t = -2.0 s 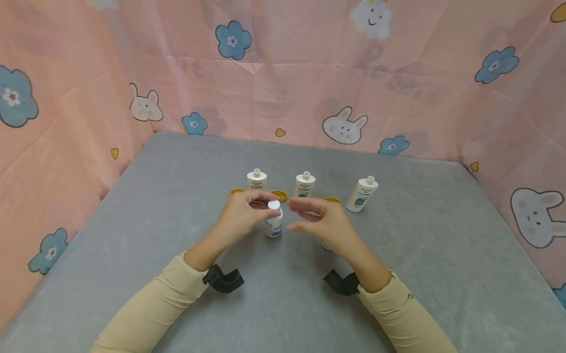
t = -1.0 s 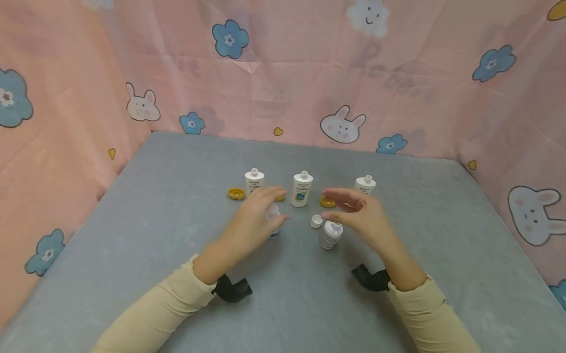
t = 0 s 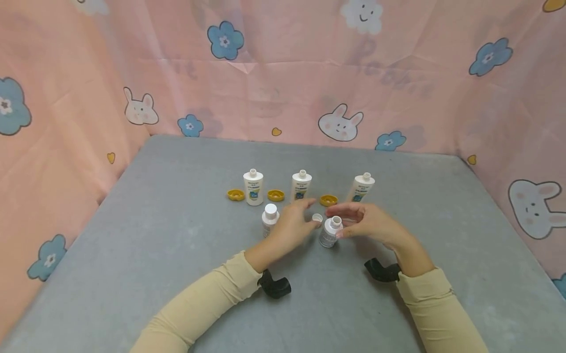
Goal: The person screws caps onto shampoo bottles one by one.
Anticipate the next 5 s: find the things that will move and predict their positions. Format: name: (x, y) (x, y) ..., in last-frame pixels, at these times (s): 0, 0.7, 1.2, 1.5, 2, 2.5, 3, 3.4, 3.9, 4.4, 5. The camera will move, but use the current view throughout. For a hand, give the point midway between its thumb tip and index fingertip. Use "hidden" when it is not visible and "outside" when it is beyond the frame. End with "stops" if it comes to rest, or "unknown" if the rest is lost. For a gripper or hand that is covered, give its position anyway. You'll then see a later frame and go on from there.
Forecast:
small round white bottle: (330, 232) (330, 232) (332, 228) (337, 222) (341, 216) (339, 219) (339, 218) (339, 220) (338, 222) stops
small white screw cap: (317, 219) (316, 219) (317, 220) (320, 213) (318, 197) (315, 196) (317, 196) (320, 199) (323, 204) stops
left hand: (326, 212) (327, 218) (329, 218) (329, 211) (329, 196) (327, 197) (328, 194) (329, 197) (334, 201) (335, 204) (332, 198)

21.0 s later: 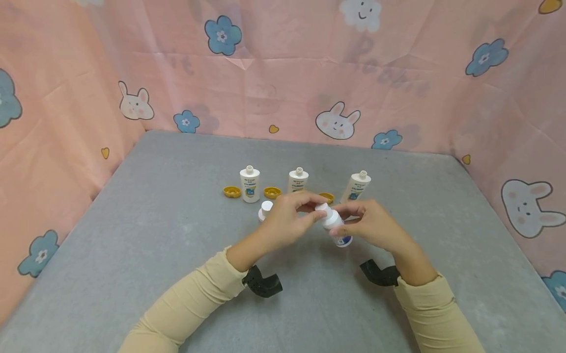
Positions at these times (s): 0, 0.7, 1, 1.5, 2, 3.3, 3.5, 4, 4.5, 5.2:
small round white bottle: (336, 227) (328, 225) (327, 226) stops
small white screw cap: (323, 209) (328, 208) (332, 210) (333, 215) (334, 216) (334, 216) (334, 216) (334, 216) hidden hidden
flat white shampoo bottle: (250, 185) (250, 185) (250, 185) (250, 185) (250, 185) (250, 185) (250, 186) (250, 180) (273, 167) (305, 195)
yellow oval cap: (232, 192) (232, 192) (232, 192) (232, 192) (232, 192) (232, 192) (231, 193) (225, 184) (228, 160) (267, 183)
left hand: (334, 209) (340, 208) (342, 210) (345, 215) (296, 171) (245, 188) (245, 190) (240, 183) (243, 161) (280, 179)
right hand: (335, 222) (334, 221) (333, 223) (332, 221) (327, 178) (259, 178) (257, 182) (257, 177) (280, 163) (311, 190)

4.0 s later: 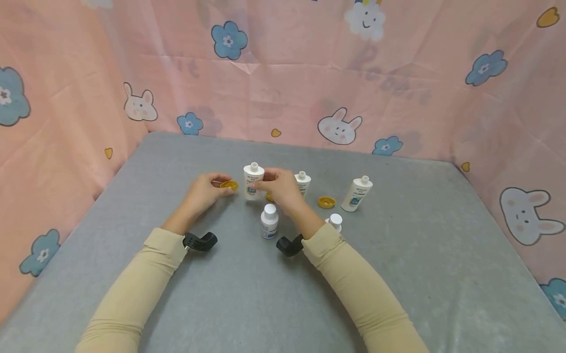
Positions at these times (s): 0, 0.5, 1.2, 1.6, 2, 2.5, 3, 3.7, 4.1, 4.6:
flat white shampoo bottle: (254, 182) (278, 170) (308, 198) (308, 212) (309, 220) (310, 226) (310, 229) (311, 230) (311, 231) (313, 236)
yellow oval cap: (229, 185) (234, 162) (274, 185) (282, 190) (288, 195) (291, 206) (291, 209) (292, 211) (295, 213) (296, 216)
left hand: (242, 185) (247, 164) (284, 182) (290, 188) (293, 193) (297, 202) (298, 205) (299, 208) (302, 211) (304, 213)
right hand: (259, 179) (284, 166) (314, 194) (310, 205) (309, 215) (309, 220) (307, 224) stops

